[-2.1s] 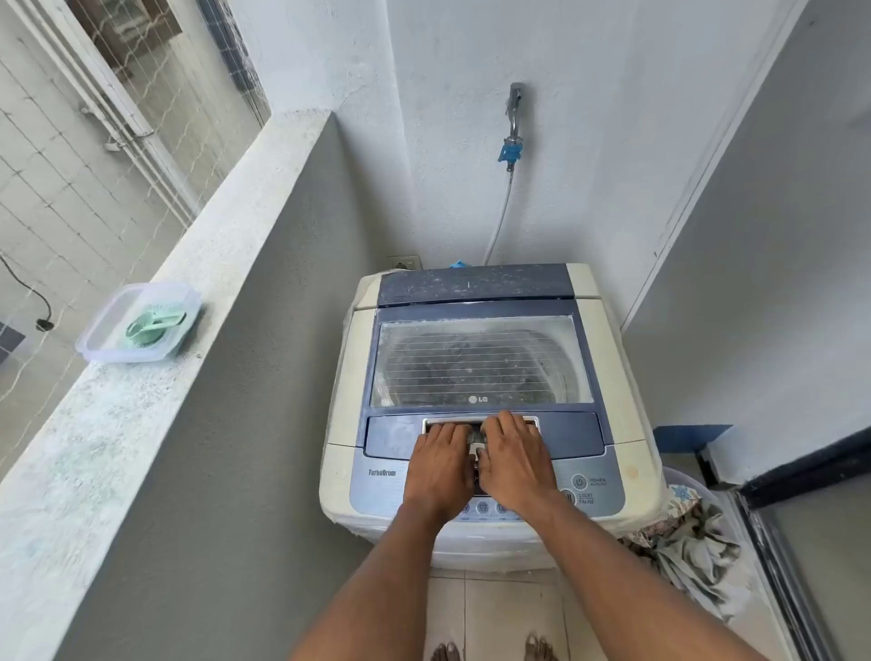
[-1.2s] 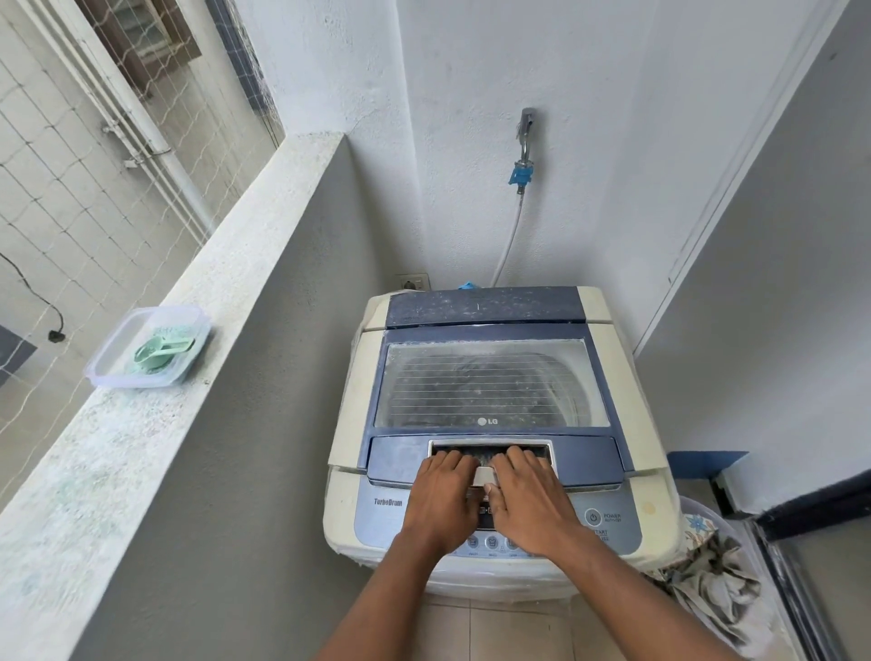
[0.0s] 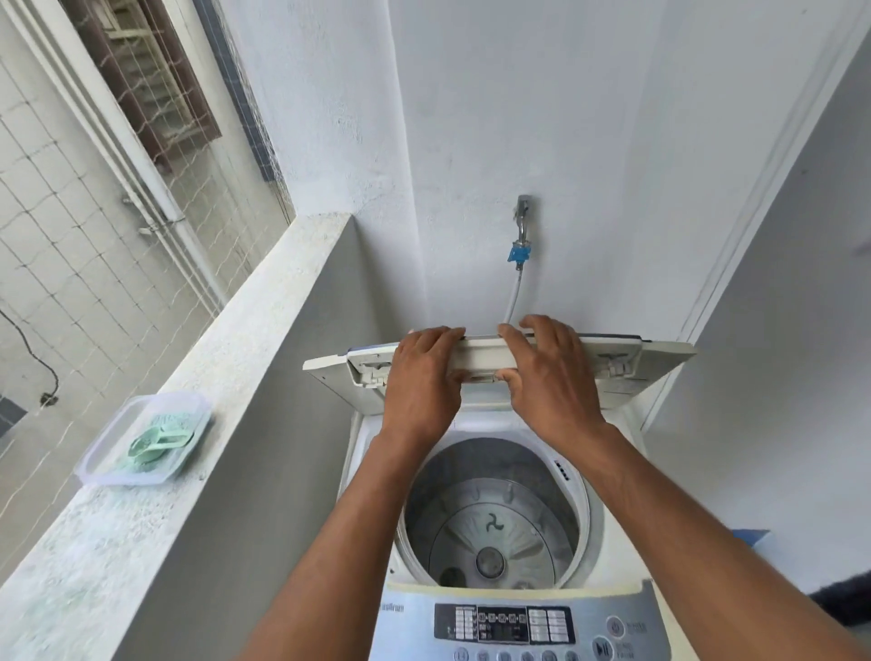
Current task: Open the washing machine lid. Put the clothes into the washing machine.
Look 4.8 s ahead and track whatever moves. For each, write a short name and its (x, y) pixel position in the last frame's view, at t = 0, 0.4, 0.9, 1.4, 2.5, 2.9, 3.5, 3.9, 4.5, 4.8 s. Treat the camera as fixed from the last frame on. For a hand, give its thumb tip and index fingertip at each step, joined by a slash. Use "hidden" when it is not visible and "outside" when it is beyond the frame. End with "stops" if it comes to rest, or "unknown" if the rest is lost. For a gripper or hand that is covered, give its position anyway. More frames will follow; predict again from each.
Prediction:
washing machine lid with window: (487, 380) (486, 359) (484, 349) (482, 347) (460, 331) stops
left hand: (456, 377)/(458, 334) (452, 317)/(454, 273) (452, 287)/(450, 245) (453, 280)/(449, 241) (677, 428)/(662, 372) (842, 547)/(822, 475) outside (860, 650)/(795, 598) outside outside
right hand: (506, 376)/(509, 328) (499, 317)/(506, 274) (493, 280)/(501, 241) (493, 271)/(501, 237) (720, 428)/(754, 389) outside outside outside outside outside

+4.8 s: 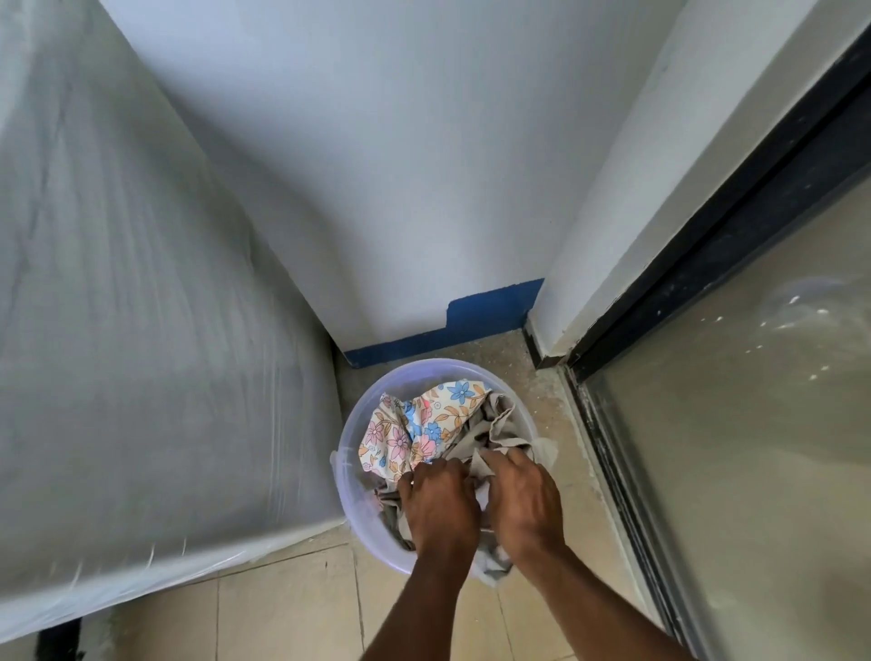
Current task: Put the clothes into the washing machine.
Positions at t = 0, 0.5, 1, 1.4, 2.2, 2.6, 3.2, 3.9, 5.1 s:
light grey sheet: (483, 484) (431, 469) (529, 637) hidden hidden hidden hidden hidden hidden
left hand: (469, 492)/(468, 492) (520, 497)/(500, 453) (593, 512)/(649, 598) unknown
right hand: (488, 491)/(481, 453) (542, 414)/(518, 397) (786, 379)/(727, 306) unknown

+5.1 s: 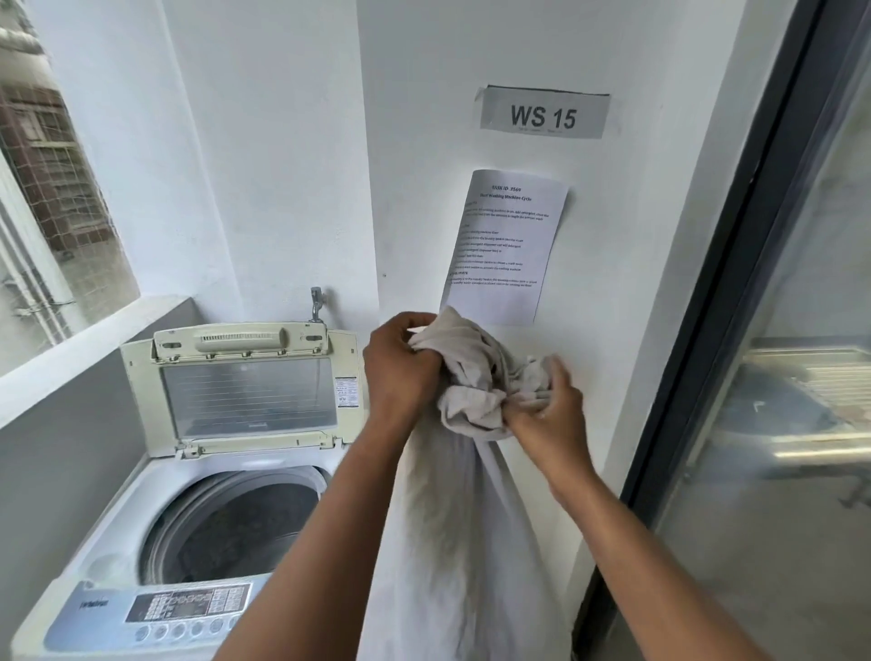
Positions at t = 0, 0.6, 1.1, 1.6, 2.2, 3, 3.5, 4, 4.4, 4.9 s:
light grey sheet: (460, 484) (471, 477) (455, 477) (457, 480) (454, 475) (472, 446) (470, 471) (467, 478) (467, 457) (457, 448)
left hand: (429, 351)/(443, 326) (484, 440)/(465, 341) (432, 403)/(440, 349) (482, 363)/(476, 292) (414, 402)/(416, 353) (471, 456)/(449, 385) (408, 387)/(406, 345) (502, 389)/(480, 329) (431, 425)/(442, 427) (438, 386)/(403, 344)
right hand: (498, 404)/(536, 362) (487, 365)/(498, 373) (498, 360)/(571, 377) (469, 405)/(496, 375) (509, 384)/(514, 386) (521, 366)/(548, 374) (510, 411)/(564, 418) (494, 394)/(541, 384) (514, 387)/(517, 390) (449, 453)/(550, 357)

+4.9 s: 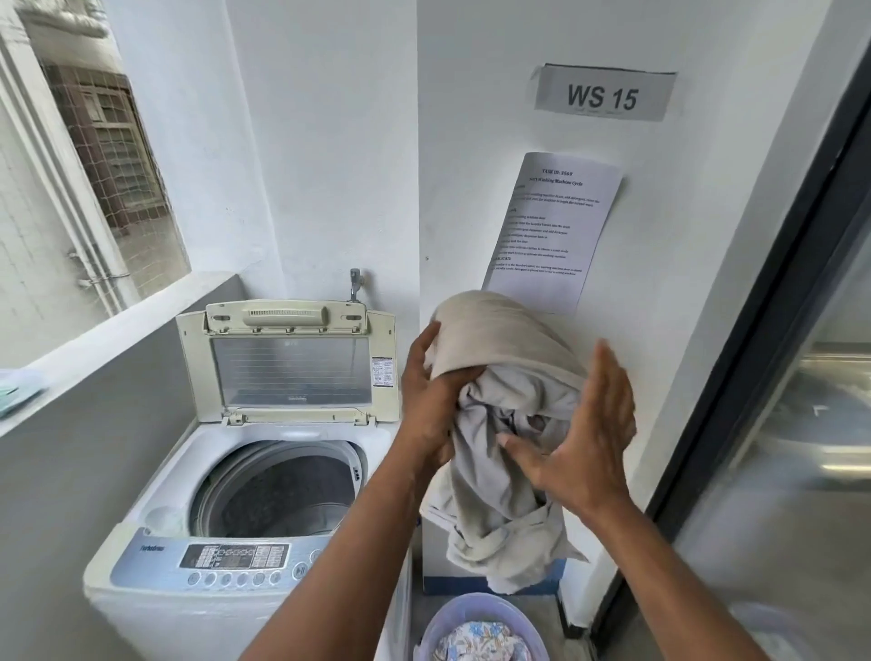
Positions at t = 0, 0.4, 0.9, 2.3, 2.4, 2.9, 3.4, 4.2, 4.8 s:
light grey sheet: (501, 429) (497, 429) (502, 397) (261, 432) (264, 441) (288, 507) (298, 532) (308, 536) (308, 536)
left hand: (484, 367)/(450, 325) (547, 395)/(513, 326) (434, 462)/(423, 439) (214, 439)/(223, 432) (222, 448)/(234, 448) (265, 515)/(260, 494) (273, 541)/(261, 524) (280, 468)/(281, 459) (313, 401)/(311, 370)
right hand: (493, 433)/(600, 345) (536, 391)/(581, 382) (557, 391)/(547, 402) (296, 429)/(322, 431) (298, 442)/(314, 440) (315, 512)/(332, 514) (332, 536)/(342, 531) (301, 474)/(320, 446) (335, 408)/(362, 379)

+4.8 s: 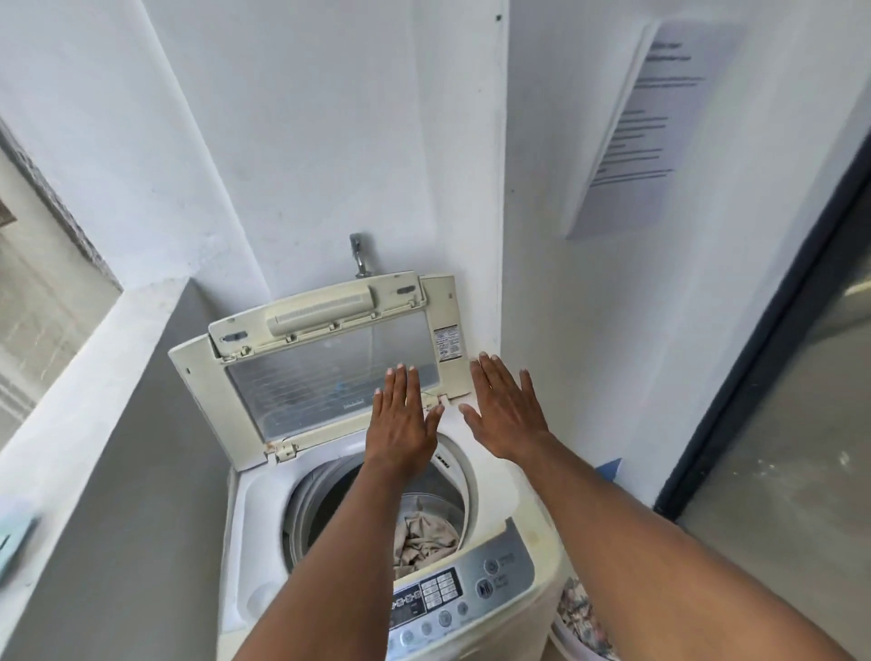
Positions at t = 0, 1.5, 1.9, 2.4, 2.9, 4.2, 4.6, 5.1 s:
floral patterned sheet: (582, 613) (582, 613) (610, 595) (621, 579) (691, 523) outside outside outside
left hand: (436, 401)/(408, 366) (613, 531)/(593, 517) (591, 575)/(573, 560) (602, 562)/(608, 561) (644, 478)/(646, 474) (726, 258)/(763, 267) (677, 303)/(688, 302) (712, 279)/(640, 250)
right hand: (463, 401)/(476, 357) (634, 526)/(631, 514) (606, 566)/(594, 536) (633, 577)/(615, 553) (687, 478)/(662, 460) (796, 381)/(794, 388) (843, 222)/(831, 230) outside

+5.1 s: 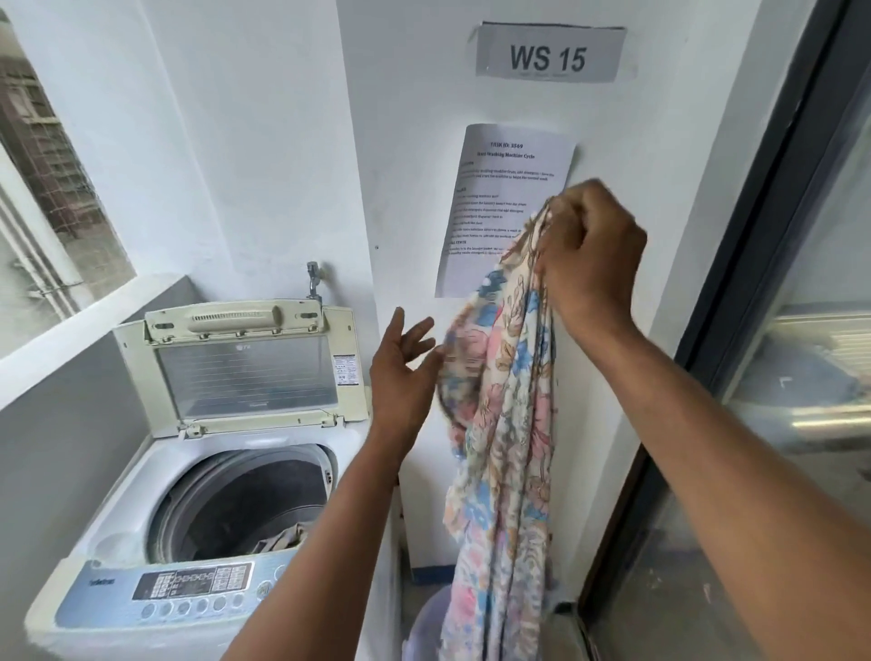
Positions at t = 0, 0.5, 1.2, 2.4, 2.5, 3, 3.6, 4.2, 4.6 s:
floral patterned sheet: (504, 450) (491, 442) (462, 455) (502, 442) (501, 419) (517, 446) (502, 394) (477, 417) (490, 389)
left hand: (443, 350)/(400, 314) (516, 424)/(473, 418) (445, 268)/(452, 273) (399, 264)/(409, 271) (386, 260)/(397, 261) (515, 343)/(494, 319) (410, 305)/(434, 280) (525, 129)/(544, 130) (520, 344)/(450, 263)
right hand: (573, 217)/(553, 221) (550, 186)/(532, 194) (539, 286)/(551, 266) (610, 218)/(593, 208) (639, 196)/(623, 178) (544, 210)/(526, 214) (703, 228)/(681, 188) (433, 308)/(458, 293) (512, 214)/(516, 194)

